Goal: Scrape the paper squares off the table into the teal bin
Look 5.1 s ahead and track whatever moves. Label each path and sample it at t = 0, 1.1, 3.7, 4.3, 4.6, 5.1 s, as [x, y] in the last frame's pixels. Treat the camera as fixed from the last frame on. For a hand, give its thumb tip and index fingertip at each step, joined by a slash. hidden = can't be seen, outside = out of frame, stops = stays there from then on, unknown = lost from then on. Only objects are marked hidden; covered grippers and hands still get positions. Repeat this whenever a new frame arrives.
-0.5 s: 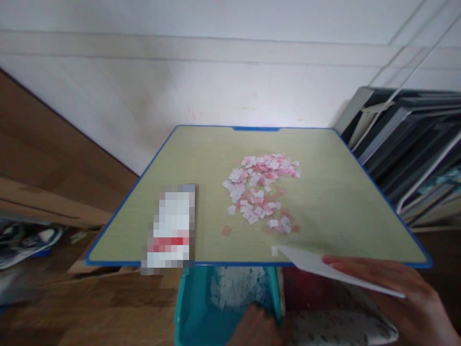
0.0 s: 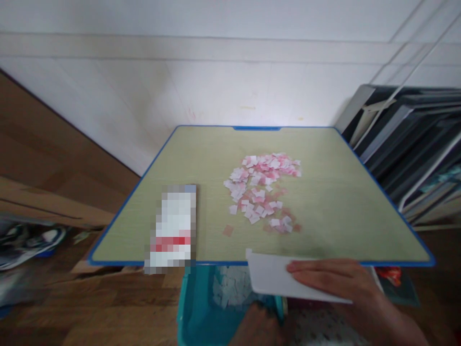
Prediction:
white plastic scraper: [290, 277] [310, 256] [354, 225] [340, 230] [360, 237] [360, 244]
left hand: [285, 328]/[289, 326] [285, 338]/[285, 335] [279, 336]/[280, 331] stops
right hand: [312, 292]/[290, 281] [319, 266]/[303, 260] [367, 222]/[347, 223] [373, 230]/[343, 230] [397, 242]/[365, 237] [392, 240]/[355, 236]

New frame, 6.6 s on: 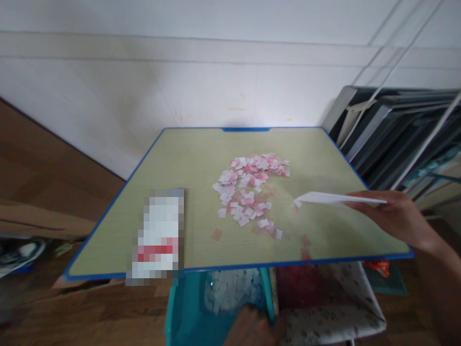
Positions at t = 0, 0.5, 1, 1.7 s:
white plastic scraper: [337, 199] [339, 201] [333, 220] [341, 259]
white paper square: [297, 203] [305, 193] stops
right hand: [346, 204]/[339, 204] [347, 207]/[341, 205] [344, 223]/[330, 222] [369, 270]/[347, 259]

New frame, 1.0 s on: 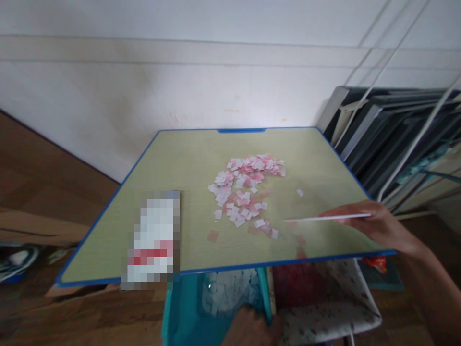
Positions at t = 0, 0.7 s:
white plastic scraper: [327, 218] [335, 256]
right hand: [338, 221]/[324, 220] [362, 266]/[341, 257]

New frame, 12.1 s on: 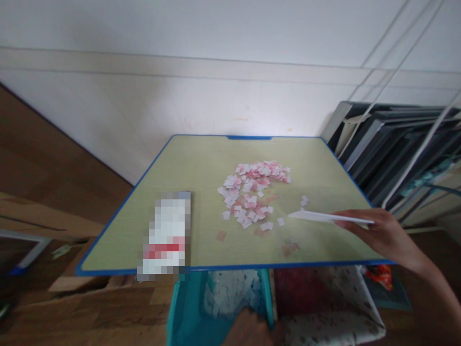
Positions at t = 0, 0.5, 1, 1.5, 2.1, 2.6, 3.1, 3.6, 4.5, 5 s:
white plastic scraper: [328, 218] [324, 220] [330, 221] [332, 221] [320, 236] [312, 240] [320, 256] [315, 221] [339, 276] [352, 231]
right hand: [335, 222]/[327, 222] [332, 227]/[325, 226] [337, 227]/[328, 224] [339, 227]/[329, 224] [336, 242]/[319, 238] [330, 244]/[316, 242] [343, 256]/[329, 259] [323, 224]/[312, 225] [357, 281]/[344, 279] [358, 236]/[352, 234]

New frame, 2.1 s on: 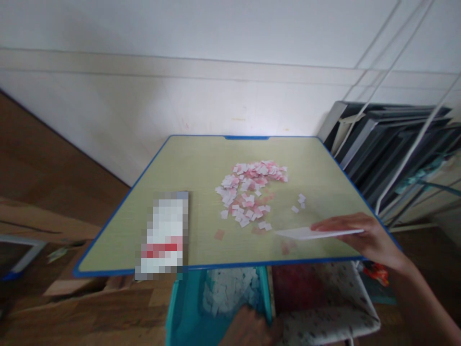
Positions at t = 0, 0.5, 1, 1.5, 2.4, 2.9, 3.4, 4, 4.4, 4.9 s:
white plastic scraper: [317, 234] [309, 237] [316, 253] [312, 219] [335, 271] [348, 228] [335, 217] [333, 242] [318, 241] [295, 255]
white paper square: [302, 197] [302, 197] [302, 197] [302, 197] [302, 197] [302, 197] [298, 207] hidden hidden hidden
right hand: [332, 239]/[315, 236] [326, 241]/[312, 239] [339, 252]/[326, 256] [319, 222]/[309, 223] [352, 276]/[340, 275] [353, 233]/[348, 231] [337, 225]/[328, 220] [339, 253]/[323, 245] [328, 250]/[317, 249] [302, 261]/[284, 258]

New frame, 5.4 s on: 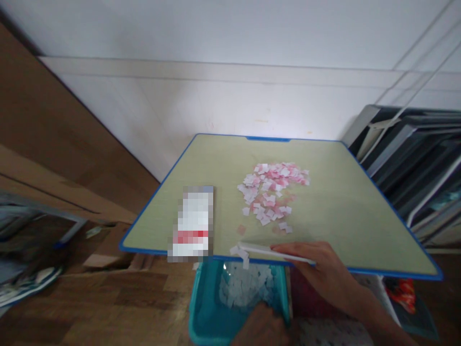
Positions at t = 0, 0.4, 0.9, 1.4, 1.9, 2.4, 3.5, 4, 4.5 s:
white plastic scraper: [277, 255] [269, 259] [298, 247] [367, 258] [328, 247] [385, 267] [338, 249] [355, 252] [333, 268]
pink paper square: [241, 230] [241, 230] [260, 233] [309, 248] hidden hidden hidden hidden hidden
right hand: [288, 258]/[269, 255] [287, 263]/[266, 259] [306, 251]/[286, 248] [370, 265]/[348, 255] [337, 256]/[318, 250] [411, 276]/[382, 267] [354, 259]/[334, 249] [368, 257]/[347, 250] [342, 278]/[321, 272]

